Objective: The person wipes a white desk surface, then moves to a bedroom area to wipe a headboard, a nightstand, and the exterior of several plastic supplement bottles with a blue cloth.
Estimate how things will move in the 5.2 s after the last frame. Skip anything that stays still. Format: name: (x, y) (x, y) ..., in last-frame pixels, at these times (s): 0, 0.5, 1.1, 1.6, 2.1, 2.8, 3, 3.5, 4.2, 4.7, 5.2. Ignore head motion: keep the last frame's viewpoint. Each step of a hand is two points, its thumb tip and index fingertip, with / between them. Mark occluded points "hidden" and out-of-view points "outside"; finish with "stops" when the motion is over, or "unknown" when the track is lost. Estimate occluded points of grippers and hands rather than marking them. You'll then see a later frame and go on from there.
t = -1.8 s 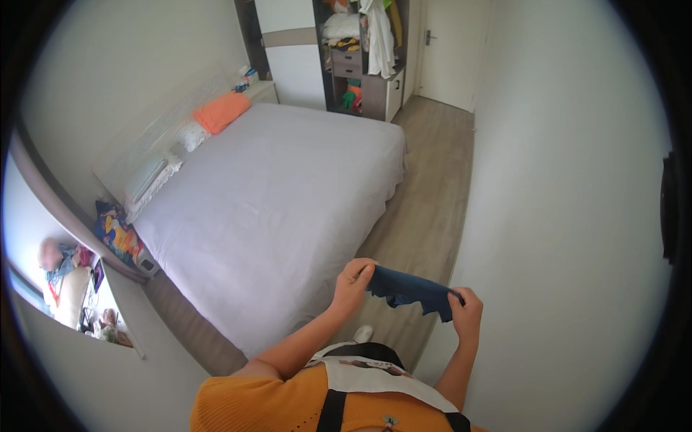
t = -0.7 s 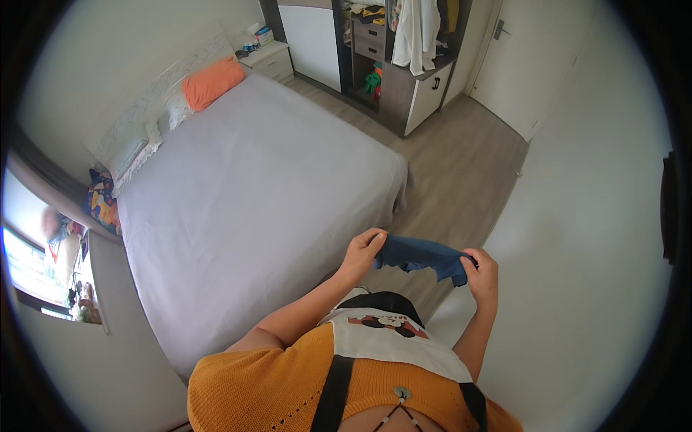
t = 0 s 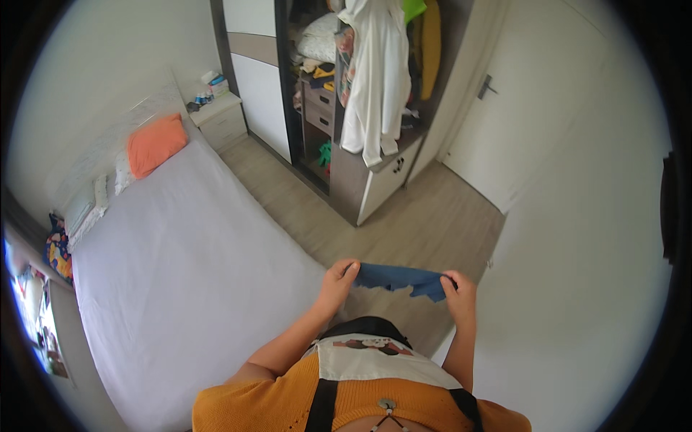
blue cloth: (400, 279) (371, 171) (284, 125) (240, 109) (217, 91) (192, 75) (186, 76) (168, 82) (141, 82) (170, 70) (170, 74)
left hand: (356, 263)/(359, 266) (332, 172)/(337, 177) (253, 136)/(258, 138) (223, 124)/(225, 126) (203, 100)/(206, 102) (175, 84)/(178, 84) (170, 83)/(171, 85) (155, 89)/(156, 90) (138, 88)/(134, 83) (170, 72)/(166, 67) (171, 77)/(165, 77)
right hand: (443, 278)/(444, 275) (393, 162)/(393, 160) (301, 109)/(300, 109) (250, 94)/(251, 94) (223, 80)/(224, 81) (200, 66)/(201, 67) (193, 68)/(193, 69) (175, 73)/(175, 74) (150, 78)/(146, 77) (180, 72)/(177, 69) (179, 72)/(177, 70)

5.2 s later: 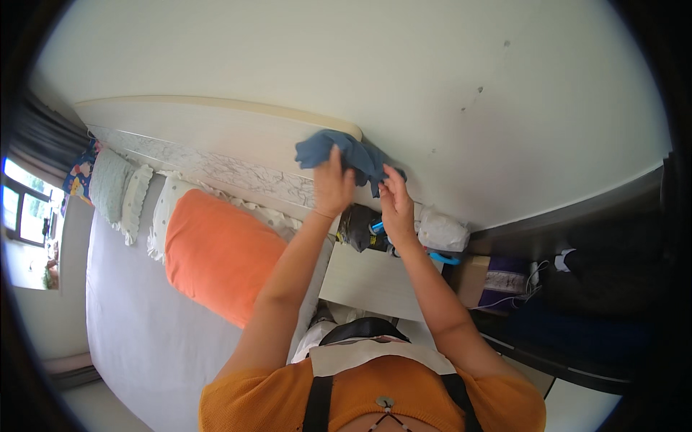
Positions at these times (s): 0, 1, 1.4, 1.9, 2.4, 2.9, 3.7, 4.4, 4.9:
blue cloth: (351, 156) (339, 199) (334, 228) (328, 212) (318, 144) (249, 138) (166, 112) (306, 190) (236, 176)
left hand: (348, 168)/(330, 144) (322, 212)/(308, 188) (312, 216)/(337, 214) (298, 216)/(310, 202) (258, 209)/(271, 201) (212, 223)/(218, 215) (188, 221)/(189, 216) (210, 232)/(211, 226) (213, 246)/(213, 240)
right hand: (382, 190)/(385, 166) (363, 211)/(365, 201) (345, 226)/(337, 213) (332, 212)/(331, 181) (323, 158)/(300, 147) (257, 150)/(232, 144) (176, 123)/(158, 120) (304, 199)/(300, 199) (244, 186)/(238, 186)

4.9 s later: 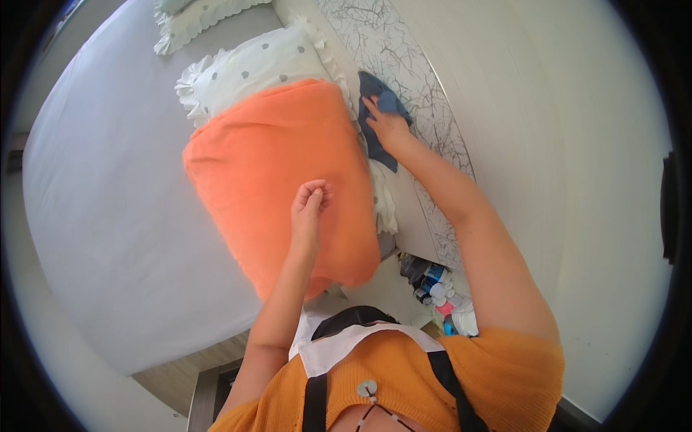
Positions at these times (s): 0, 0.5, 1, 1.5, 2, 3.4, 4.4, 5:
blue cloth: (382, 116) (442, 234) (469, 162) (510, 151) outside (490, 296) (379, 325) (376, 294)
right hand: (380, 134)/(371, 124) (440, 246)/(431, 236) (466, 182)/(452, 165) (497, 174)/(496, 141) outside (490, 305)/(499, 294) (384, 325)/(387, 318) (364, 298)/(376, 290)

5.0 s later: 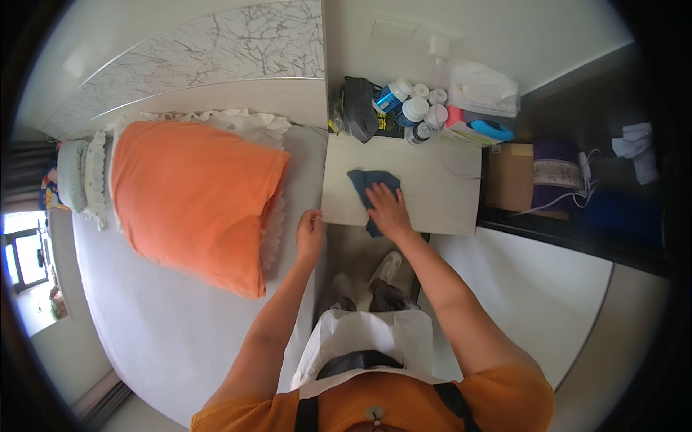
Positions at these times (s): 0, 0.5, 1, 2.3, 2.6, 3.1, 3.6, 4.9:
blue cloth: (375, 192) (338, 151) (356, 193) (470, 179) (465, 196) (375, 185) (466, 199) (450, 215)
left hand: (317, 216)/(318, 213) (306, 183)/(308, 175) (297, 185)/(301, 177) (313, 180)/(317, 173) (313, 181)/(317, 175) (310, 180)/(315, 173) (308, 180)/(314, 173) (309, 188)/(316, 181)
right hand: (370, 209)/(369, 188) (333, 164)/(331, 146) (362, 205)/(357, 190) (466, 188)/(477, 179) (457, 205)/(468, 198) (370, 196)/(373, 184) (461, 209)/(469, 200) (453, 229)/(454, 218)

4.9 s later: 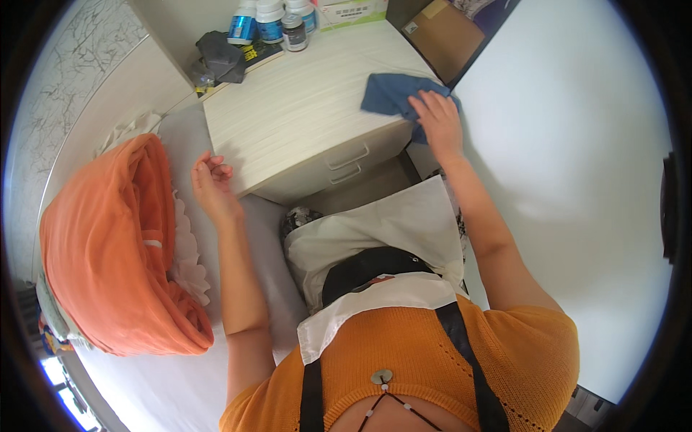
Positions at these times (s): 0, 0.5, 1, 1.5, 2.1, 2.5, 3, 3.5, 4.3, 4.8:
blue cloth: (407, 99) (372, 117) (416, 138) (344, 118) (301, 140) (296, 143) (257, 173) (390, 121) (392, 138) (381, 166)
left hand: (200, 164)/(207, 153) (202, 163)/(208, 153) (211, 164)/(218, 154) (231, 170)/(235, 161) (246, 182)/(246, 168) (181, 187)/(192, 167) (165, 200)/(173, 180) (225, 169)/(234, 161) (244, 166)/(254, 160) (234, 168)/(244, 162)
right hand: (426, 116)/(414, 97) (378, 153)/(379, 124) (427, 130)/(431, 119) (366, 141)/(348, 118) (324, 168)/(299, 144) (309, 154)/(296, 139) (260, 196)/(241, 195) (404, 133)/(389, 127) (383, 145)/(386, 131) (380, 157)/(388, 151)

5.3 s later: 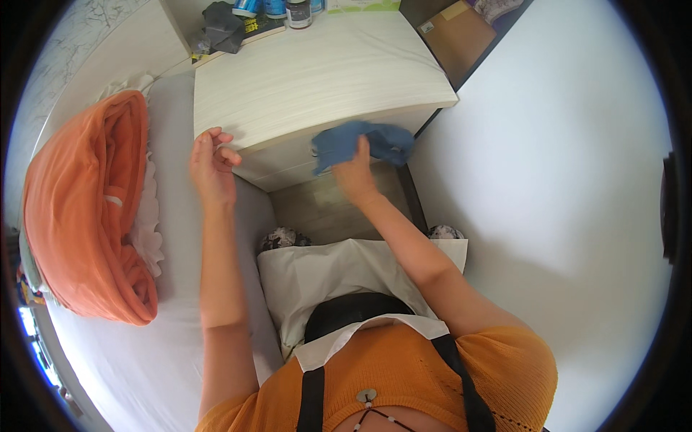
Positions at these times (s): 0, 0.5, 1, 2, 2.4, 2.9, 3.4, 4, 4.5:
blue cloth: (360, 145) (359, 144) (319, 161) (282, 183) (250, 180) (318, 174) (374, 158) (372, 157) (388, 153)
left hand: (203, 135)/(217, 130) (202, 136)/(217, 129) (202, 138)/(216, 131) (174, 187)/(187, 178) (171, 194)/(182, 183) (202, 186)/(218, 177) (233, 183)/(248, 177) (235, 184)/(251, 178) (238, 182)/(254, 178)
right hand: (331, 164)/(329, 146) (365, 156)/(348, 147) (335, 168)/(320, 158) (278, 178)/(286, 159) (249, 179)/(244, 164) (322, 172)/(321, 161) (369, 153)/(377, 147) (377, 149)/(383, 146) (404, 141)/(407, 140)

